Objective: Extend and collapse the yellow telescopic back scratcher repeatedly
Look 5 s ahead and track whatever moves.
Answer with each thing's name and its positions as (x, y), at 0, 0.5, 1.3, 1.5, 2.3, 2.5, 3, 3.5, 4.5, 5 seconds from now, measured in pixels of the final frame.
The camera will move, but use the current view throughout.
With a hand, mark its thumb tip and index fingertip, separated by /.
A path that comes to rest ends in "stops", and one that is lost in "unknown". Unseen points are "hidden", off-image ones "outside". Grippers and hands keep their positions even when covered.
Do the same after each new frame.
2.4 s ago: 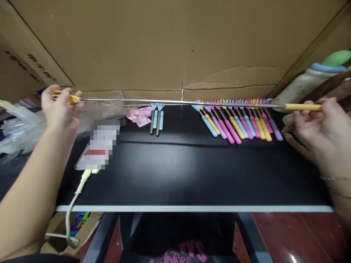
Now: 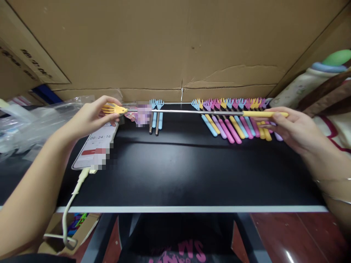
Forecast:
yellow telescopic back scratcher: (195, 112) (197, 115) (191, 129) (192, 134) (193, 129) (193, 131) (189, 135) (191, 132) (190, 125) (191, 123)
left hand: (119, 115)/(120, 107) (122, 118)/(122, 111) (144, 132)/(142, 127) (150, 136)/(148, 131) (148, 135)/(149, 126) (149, 135)/(150, 129) (156, 138)/(156, 132) (159, 139)/(161, 131) (142, 129)/(142, 123) (129, 127)/(129, 121)
right hand: (272, 114)/(267, 113) (271, 116)/(262, 118) (243, 129)/(244, 144) (237, 133)/(233, 144) (238, 133)/(237, 131) (238, 134)/(237, 133) (223, 138)/(224, 144) (225, 130)/(223, 135) (240, 129)/(240, 133) (257, 125)/(257, 129)

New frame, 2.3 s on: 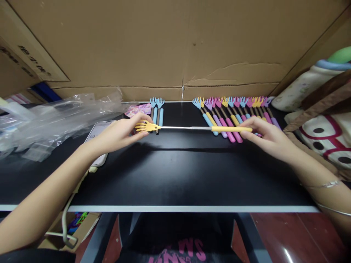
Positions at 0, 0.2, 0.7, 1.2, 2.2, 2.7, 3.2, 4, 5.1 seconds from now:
yellow telescopic back scratcher: (194, 128) (194, 130) (190, 134) (192, 130) (191, 124) (192, 121) (193, 120) (184, 118) (181, 108)
left hand: (148, 133)/(149, 124) (149, 133)/(150, 127) (156, 137)/(156, 131) (159, 137)/(161, 129) (142, 127)/(142, 121) (129, 126)/(129, 119) (110, 122)/(113, 120) (81, 121)/(79, 124) (73, 108)/(72, 102)
right hand: (239, 132)/(239, 130) (240, 133)/(238, 132) (225, 137)/(226, 142) (226, 129)/(224, 134) (242, 127)/(241, 131) (260, 124)/(259, 127) (285, 124)/(285, 130) unknown

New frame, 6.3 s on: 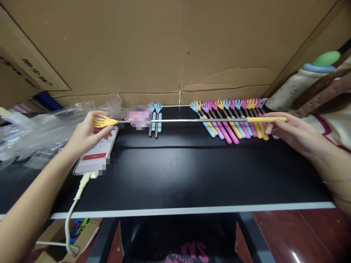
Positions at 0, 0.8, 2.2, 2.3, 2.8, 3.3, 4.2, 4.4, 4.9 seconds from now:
yellow telescopic back scratcher: (190, 121) (191, 130) (194, 127) (194, 125) (195, 137) (195, 133) (198, 115) (197, 113) (192, 112)
left hand: (115, 127)/(109, 117) (126, 135)/(128, 125) (160, 130)/(160, 121) (158, 129)/(157, 119) (165, 142)/(163, 133) (172, 134)/(170, 134) (129, 117)/(122, 117) (116, 114)/(110, 116) (90, 112)/(84, 117)
right hand: (272, 120)/(264, 118) (259, 130)/(250, 130) (221, 130)/(217, 131) (220, 129)/(216, 129) (206, 141)/(213, 137) (199, 134)/(198, 128) (259, 116)/(258, 111) (275, 113)/(272, 110) (282, 113)/(279, 111)

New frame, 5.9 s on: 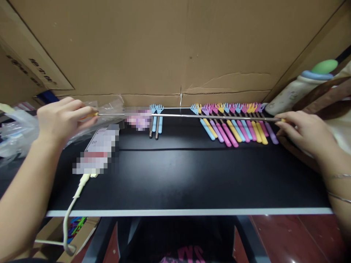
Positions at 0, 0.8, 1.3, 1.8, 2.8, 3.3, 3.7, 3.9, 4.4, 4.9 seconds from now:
yellow telescopic back scratcher: (190, 116) (192, 120) (192, 119) (193, 120) (192, 120) (191, 120) (191, 120) (191, 122) (191, 126) (191, 126)
left hand: (95, 113)/(92, 116) (102, 119)/(98, 119) (100, 119)/(96, 120) (103, 120)/(97, 122) (102, 118)/(102, 116) (100, 116)/(99, 114) (99, 115)/(97, 113) (100, 120)/(96, 120) (103, 127)/(99, 124) (105, 128)/(103, 124)
right hand: (276, 124)/(273, 121) (268, 129)/(270, 127) (277, 125)/(279, 125) (275, 127)/(276, 126) (272, 129)/(272, 127) (271, 129)/(271, 128) (268, 130)/(269, 128) (266, 130)/(268, 129) (262, 132)/(267, 131) (264, 132)/(267, 132)

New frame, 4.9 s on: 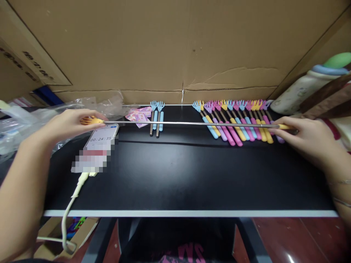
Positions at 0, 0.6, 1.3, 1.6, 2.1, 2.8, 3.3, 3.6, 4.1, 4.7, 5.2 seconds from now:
yellow telescopic back scratcher: (193, 123) (194, 124) (193, 125) (194, 125) (193, 128) (197, 134) (197, 131) (194, 128) (189, 124) stops
left hand: (103, 125)/(102, 122) (104, 126)/(103, 122) (105, 126)/(103, 122) (105, 126)/(103, 122) (120, 128)/(118, 127) (135, 135)/(133, 134) (132, 133)/(132, 129) (126, 128)/(125, 126) (117, 124)/(116, 119) (118, 122)/(119, 117) (120, 121)/(122, 117)
right hand: (271, 131)/(273, 130) (272, 133)/(272, 131) (270, 134)/(274, 133) (270, 134)/(272, 133) (260, 137)/(261, 134) (250, 139)/(247, 135) (252, 138)/(250, 134) (257, 135)/(255, 130) (261, 132)/(258, 125) (262, 134)/(257, 127) (256, 134)/(250, 131)

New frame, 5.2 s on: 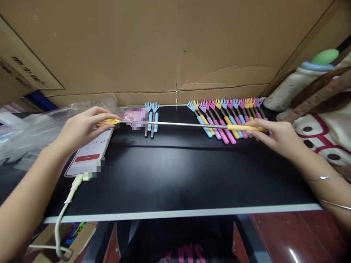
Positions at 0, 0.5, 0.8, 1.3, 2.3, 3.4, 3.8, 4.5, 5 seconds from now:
yellow telescopic back scratcher: (181, 124) (186, 126) (188, 135) (187, 136) (193, 118) (188, 125) (188, 128) (186, 127) (189, 131)
left hand: (113, 123)/(116, 119) (123, 130)/(128, 126) (140, 142)/(146, 137) (141, 142)/(148, 135) (135, 130)/(140, 119) (136, 132)/(140, 123) (136, 135)/(141, 125) (135, 128)/(141, 118) (144, 136)/(150, 124)
right hand: (248, 131)/(243, 128) (250, 126)/(246, 124) (237, 135)/(231, 133) (231, 139)/(225, 137) (244, 119)/(236, 115) (229, 126)/(225, 122) (227, 129)/(223, 126) (225, 133)/(220, 129) (221, 137)/(216, 133)

